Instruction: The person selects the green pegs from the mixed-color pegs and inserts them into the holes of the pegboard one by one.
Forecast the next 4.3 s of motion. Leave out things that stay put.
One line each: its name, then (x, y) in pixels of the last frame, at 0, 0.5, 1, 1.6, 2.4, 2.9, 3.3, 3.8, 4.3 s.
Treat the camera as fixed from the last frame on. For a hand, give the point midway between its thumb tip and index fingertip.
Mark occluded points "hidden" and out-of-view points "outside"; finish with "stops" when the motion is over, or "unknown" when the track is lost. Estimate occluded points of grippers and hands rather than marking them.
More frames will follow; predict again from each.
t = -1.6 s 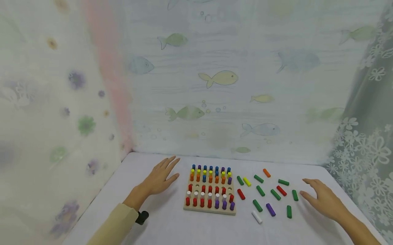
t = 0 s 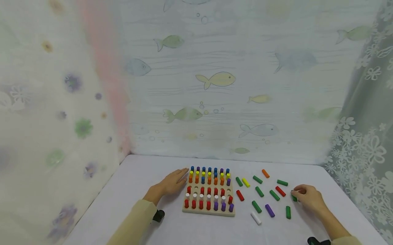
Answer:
green wooden peg: (294, 196) (293, 196) (292, 197) (288, 195) (268, 187) (252, 184) (241, 185) (235, 184) (227, 183)
right hand: (292, 192) (290, 193) (289, 192) (285, 188) (266, 183) (252, 181) (240, 181) (234, 181) (225, 179)

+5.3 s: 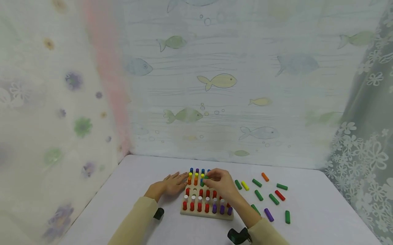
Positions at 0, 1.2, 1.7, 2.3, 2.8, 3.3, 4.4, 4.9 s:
green wooden peg: (204, 181) (191, 182) (190, 184) stops
right hand: (203, 178) (190, 178) (188, 182) (188, 183) (187, 183) (187, 182) (191, 184) (204, 187)

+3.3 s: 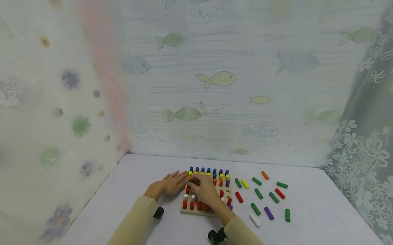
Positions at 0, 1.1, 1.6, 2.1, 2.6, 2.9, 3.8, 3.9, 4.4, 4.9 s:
right hand: (186, 182) (191, 184) (204, 186) (215, 187) (236, 184) (250, 183) (277, 180) (280, 180) (285, 185) (283, 185)

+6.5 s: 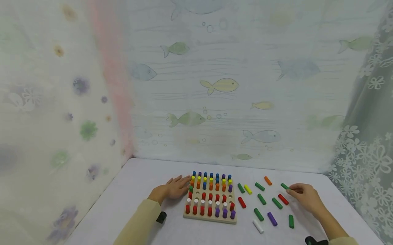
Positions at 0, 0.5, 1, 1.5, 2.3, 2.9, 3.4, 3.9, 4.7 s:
green wooden peg: (286, 187) (274, 187) (263, 188) (247, 188) (228, 192) (219, 190) (212, 190) (208, 188) (201, 187)
right hand: (285, 189) (274, 188) (262, 186) (246, 186) (227, 190) (217, 189) (211, 188) (206, 186) (198, 186)

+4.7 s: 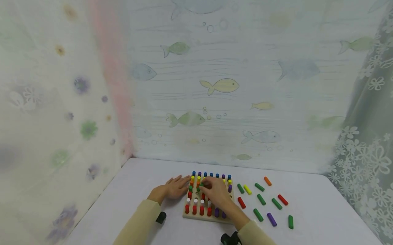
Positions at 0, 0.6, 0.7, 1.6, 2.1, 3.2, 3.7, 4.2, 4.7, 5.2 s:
right hand: (198, 186) (197, 187) (197, 187) (195, 188) (194, 188) (208, 190) (223, 188) (245, 188) (260, 191) (274, 195)

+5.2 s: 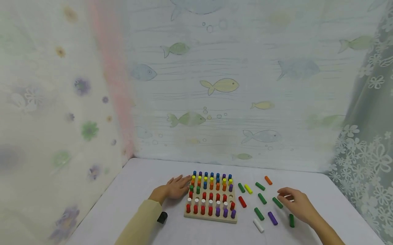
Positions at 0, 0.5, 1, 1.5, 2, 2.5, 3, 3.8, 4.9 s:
green wooden peg: (278, 203) (278, 203) (277, 202) (275, 201) (270, 196) (262, 193) (254, 193) (243, 192) (227, 189)
right hand: (275, 194) (277, 200) (275, 202) (273, 203) (269, 199) (259, 195) (252, 192) (241, 190) (224, 188)

